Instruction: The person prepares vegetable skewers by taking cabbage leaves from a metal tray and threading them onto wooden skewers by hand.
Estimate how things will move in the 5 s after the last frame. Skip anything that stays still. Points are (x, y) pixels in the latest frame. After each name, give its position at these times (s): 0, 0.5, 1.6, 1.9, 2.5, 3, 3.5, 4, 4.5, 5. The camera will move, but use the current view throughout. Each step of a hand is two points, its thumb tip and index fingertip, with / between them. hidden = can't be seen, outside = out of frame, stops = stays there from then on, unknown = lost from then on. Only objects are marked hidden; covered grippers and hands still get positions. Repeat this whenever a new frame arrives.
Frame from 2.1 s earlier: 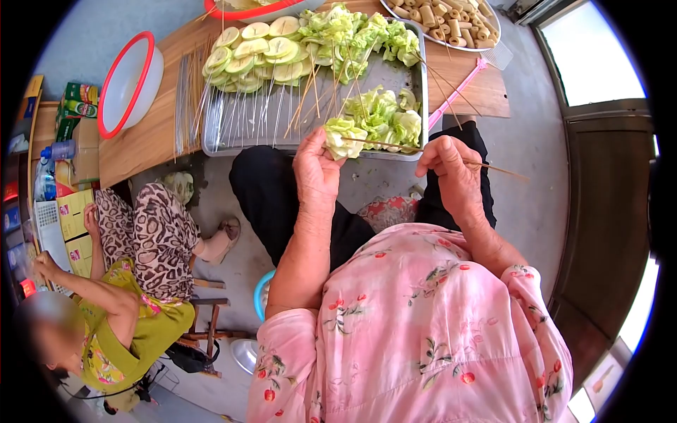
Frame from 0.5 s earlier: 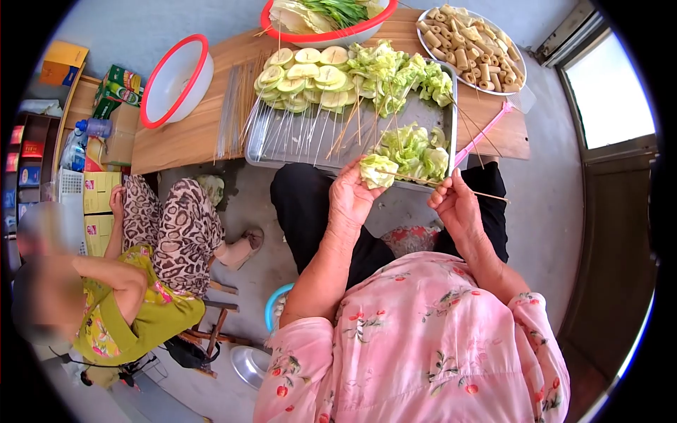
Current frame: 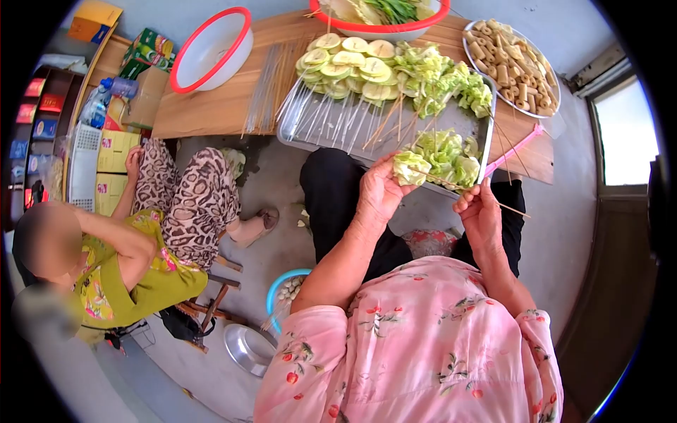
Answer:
wooden skewer: (469, 192) (390, 171) (499, 210) (500, 212) (495, 213) (507, 208) stops
large folded cabbage leaf: (410, 167) (327, 138) (430, 183) (433, 187) (444, 192) (471, 183) (468, 185) (463, 185) stops
small cabbage leaf: hidden hidden hidden hidden hidden (420, 156) (420, 165) (426, 171) (426, 174) (431, 183)
left hand: (393, 158)/(398, 151) (305, 130)/(310, 120) (410, 172)/(422, 169) (414, 177)/(425, 175) (424, 185)/(432, 182) (428, 183)/(424, 170) (417, 172)/(412, 159) (414, 172)/(416, 161) (417, 171)/(416, 160) (425, 177)/(425, 166)
right hand: (488, 180)/(474, 191) (483, 214)/(481, 198) (495, 202)/(479, 197) (492, 201)/(473, 198) (490, 202)/(473, 201) (510, 200)/(495, 196) (508, 199)/(492, 195) (503, 198)/(486, 195) unknown

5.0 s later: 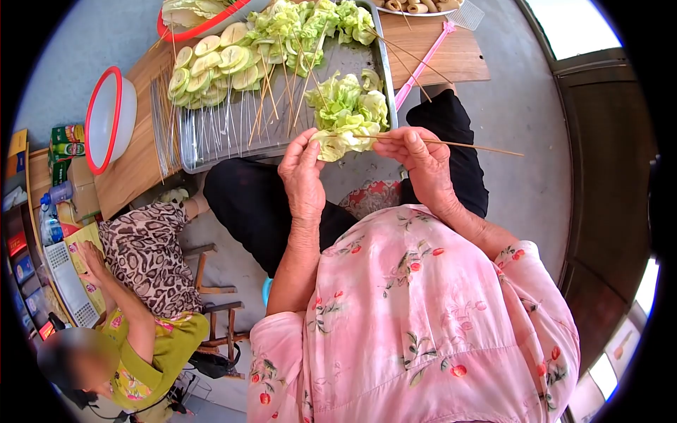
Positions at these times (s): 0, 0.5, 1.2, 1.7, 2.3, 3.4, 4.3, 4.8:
wooden skewer: (428, 141) (427, 141) (424, 142) (428, 144) (422, 139) hidden (394, 146) (392, 146)
large folded cabbage leaf: (358, 136) (356, 138) (354, 140) (355, 138) (353, 138) (352, 142) (342, 141) (343, 143)
left hand: (317, 143)/(315, 130) (328, 148)/(318, 135) (315, 146)/(311, 140) (311, 147)/(309, 138) (308, 145)/(315, 139) (314, 143)/(327, 137) (320, 144)/(317, 134) (326, 146)/(320, 134)

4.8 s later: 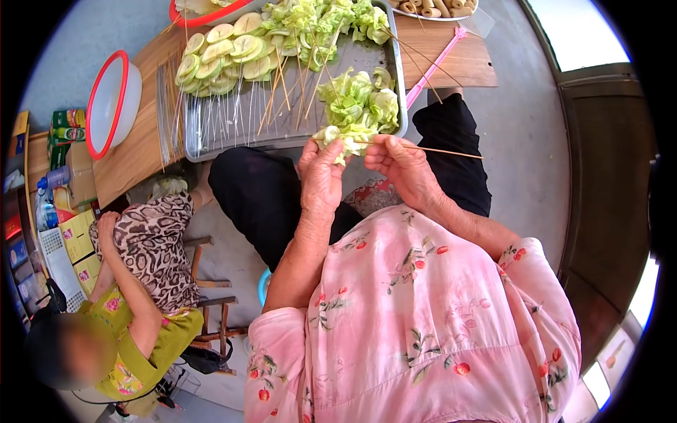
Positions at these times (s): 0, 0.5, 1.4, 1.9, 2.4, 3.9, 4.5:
wooden skewer: (404, 146) (396, 143) (369, 145) (344, 140) (336, 145) (348, 58) (324, 53)
large folded cabbage leaf: (355, 140) (357, 132) (335, 132) (320, 120) (315, 123) (333, 27) (317, 29)
small cabbage leaf: (330, 142) (330, 131) (305, 126) (293, 115) (287, 116) (320, 5) (314, 3)
left hand: (338, 142)/(332, 130) (335, 139)/(329, 129) (313, 133)/(305, 119) (319, 129)/(311, 112) (314, 130)/(311, 118) (296, 132)/(298, 117) (297, 138)/(299, 126)
right hand: (394, 137)/(376, 140) (385, 155)/(371, 163) (414, 165)/(406, 158) (388, 173)/(377, 172) (377, 177)/(367, 178) (374, 116)/(362, 114) (323, 81)/(319, 85)

